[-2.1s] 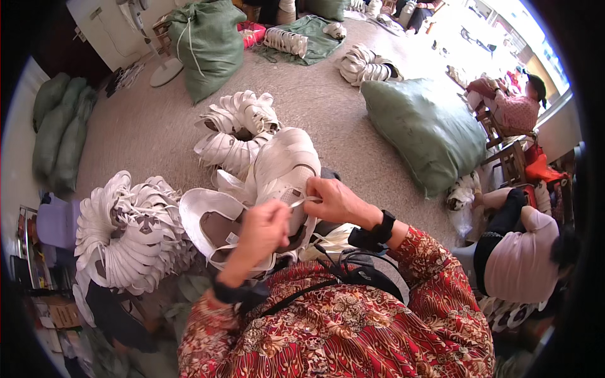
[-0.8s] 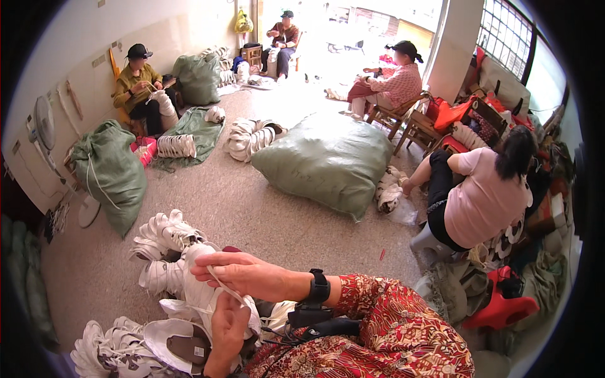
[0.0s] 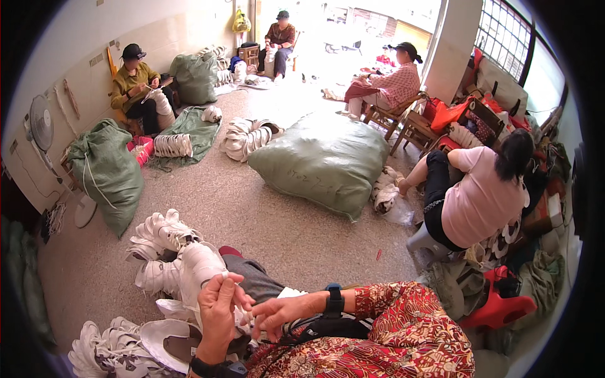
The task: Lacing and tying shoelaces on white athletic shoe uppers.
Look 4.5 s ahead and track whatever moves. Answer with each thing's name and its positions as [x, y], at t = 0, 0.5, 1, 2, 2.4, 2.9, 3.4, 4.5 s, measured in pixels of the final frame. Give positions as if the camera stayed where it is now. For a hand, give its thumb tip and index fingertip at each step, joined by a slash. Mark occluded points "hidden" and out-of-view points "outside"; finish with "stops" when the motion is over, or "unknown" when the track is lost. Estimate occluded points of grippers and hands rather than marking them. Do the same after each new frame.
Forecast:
white shoe upper being laced: [238, 317] [232, 310] [232, 311] [225, 312] [226, 314] [226, 314] [226, 310] [221, 300]
white flat shoelace: [236, 301] [252, 272] [257, 274] [247, 307] [277, 273] [248, 307] [236, 310] [217, 303]
left hand: [227, 278]/[239, 279] [253, 314]/[241, 295] [259, 312]/[249, 298] [260, 323]/[265, 327] [260, 329]/[269, 334] [240, 322]/[240, 319] [236, 319]/[235, 316] [218, 318]/[206, 313]
right hand: [254, 319]/[249, 323] [256, 258]/[253, 272] [254, 291]/[247, 298] [269, 304]/[279, 307] [322, 187]/[323, 195] [263, 289]/[253, 284] [248, 316]/[243, 311] [213, 278]/[211, 273]

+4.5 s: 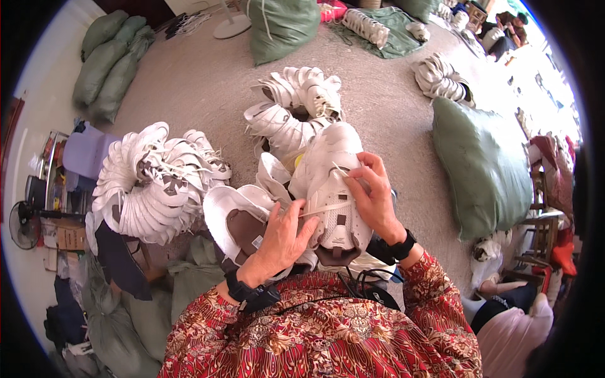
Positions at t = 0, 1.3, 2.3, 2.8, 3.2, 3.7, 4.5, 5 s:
white shoe upper being laced: [336, 210] [318, 216] [319, 222] [318, 229] [318, 236] stops
white flat shoelace: [327, 207] [314, 202] [319, 226] [299, 235] [313, 228] [319, 223] stops
left hand: [314, 221]/[304, 205] [317, 223]/[313, 190] [306, 238]/[303, 225] [307, 204]/[295, 189] [311, 231]/[320, 192] [310, 228]/[321, 216] stops
right hand: [348, 182]/[351, 176] [335, 179]/[338, 173] [338, 217]/[335, 219] [335, 226]/[335, 230] [336, 223]/[337, 228] [337, 225]/[337, 230] [332, 229]/[332, 233] [331, 233]/[331, 233]

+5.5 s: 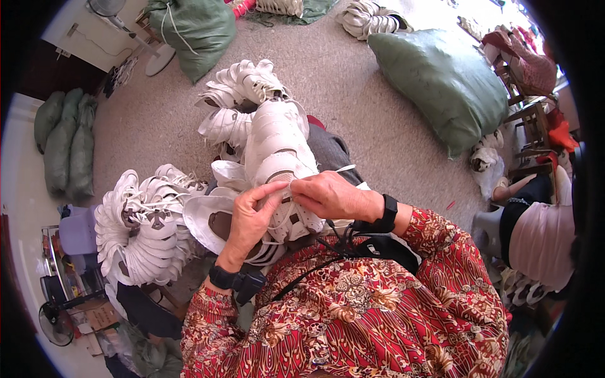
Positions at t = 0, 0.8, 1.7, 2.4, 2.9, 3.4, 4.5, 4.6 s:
white shoe upper being laced: [291, 205] [283, 208] [282, 209] [281, 211] [285, 206] [285, 206] [299, 217] [300, 212]
white flat shoelace: [288, 194] [283, 192] [275, 211] [224, 222] [282, 160] [316, 169] [325, 184] [308, 189]
left hand: [281, 197]/[284, 184] [276, 187]/[286, 178] [264, 221]/[266, 216] [176, 273]/[176, 282] [244, 215]/[251, 206] [256, 201]/[255, 198] [288, 206]/[289, 201] [287, 206]/[288, 201]
right hand: [297, 199]/[301, 195] [295, 198]/[295, 191] [293, 194]/[293, 190] [284, 205]/[279, 193] [317, 55]/[301, 63] [396, 111]/[384, 122] [309, 219]/[302, 210] [313, 198]/[306, 184]

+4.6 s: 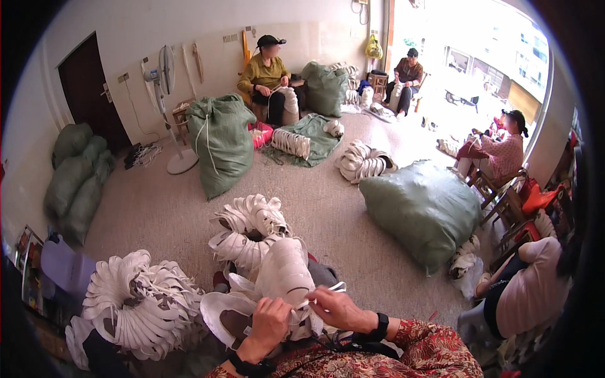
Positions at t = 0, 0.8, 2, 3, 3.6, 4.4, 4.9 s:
white shoe upper being laced: [302, 315] [293, 305] [290, 303] [283, 295] [290, 297] [296, 302] [297, 301]
white flat shoelace: [307, 301] [301, 298] [295, 292] [286, 287] [292, 287] [271, 299] [268, 299]
left hand: [289, 313]/[290, 310] [279, 305]/[279, 303] [268, 295]/[271, 285] [274, 285]/[270, 285] [284, 302]/[281, 297] [254, 304]/[256, 303] [233, 310]/[235, 308]
right hand: [311, 308]/[307, 297] [262, 273]/[269, 265] [262, 260]/[271, 255] [292, 320]/[300, 317] [319, 254]/[314, 270] [286, 284]/[285, 280] [296, 277]/[296, 273]

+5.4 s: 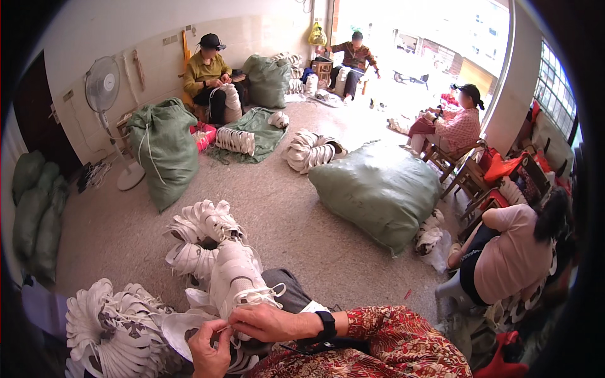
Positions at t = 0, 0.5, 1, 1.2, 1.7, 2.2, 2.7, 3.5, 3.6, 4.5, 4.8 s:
white shoe upper being laced: [244, 302] [245, 302] [245, 303] [244, 302] [245, 306] [259, 310] [251, 305] [244, 312] [244, 312] [246, 310] [250, 308]
white flat shoelace: [248, 297] [249, 298] [250, 297] [250, 296] [251, 301] [227, 296] [225, 348] [297, 303] [297, 301] [258, 333] [247, 304]
left hand: [229, 328]/[225, 325] [231, 329]/[229, 327] [227, 324]/[224, 319] [227, 322]/[225, 320] [228, 325]/[228, 325] [272, 313]/[224, 289] [269, 315]/[221, 292] [287, 330]/[285, 329] [287, 329]/[283, 327] [287, 358]/[292, 369] [277, 342]/[274, 340]
right hand: [237, 328]/[234, 324] [242, 334]/[240, 324] [243, 329]/[245, 324] [244, 328]/[245, 323] [245, 332]/[241, 323] [231, 296]/[230, 300] [294, 289]/[264, 304] [348, 191]/[331, 194] [325, 218]/[317, 221] [245, 275]/[244, 264] [264, 302]/[263, 297]

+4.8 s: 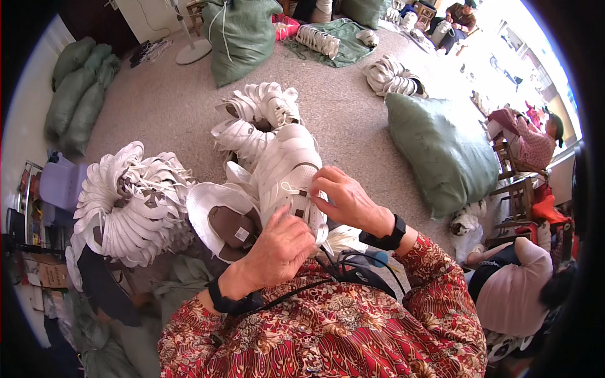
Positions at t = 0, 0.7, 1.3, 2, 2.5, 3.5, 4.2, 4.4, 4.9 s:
white shoe upper being laced: [297, 200] [296, 198] [296, 198] [300, 204] [298, 210] [277, 205] [274, 222] [275, 211] [273, 218]
white flat shoelace: [298, 194] [296, 198] [314, 210] [306, 236] [306, 237] [260, 201] [276, 204] [277, 176] [236, 119]
left hand: [313, 251]/[310, 247] [314, 243]/[308, 244] [331, 247]/[321, 247] [326, 290]/[320, 298] [327, 305]/[325, 298] [207, 167]/[236, 180] [260, 124]/[283, 152] [237, 89]/[268, 122] outside/[266, 13]
right hand: [315, 199]/[316, 193] [311, 232]/[302, 209] [325, 162]/[323, 149] [312, 157]/[312, 147] [316, 207]/[316, 203] [266, 150]/[261, 138] [274, 204]/[267, 185] [275, 197]/[271, 185] [249, 200]/[246, 188]

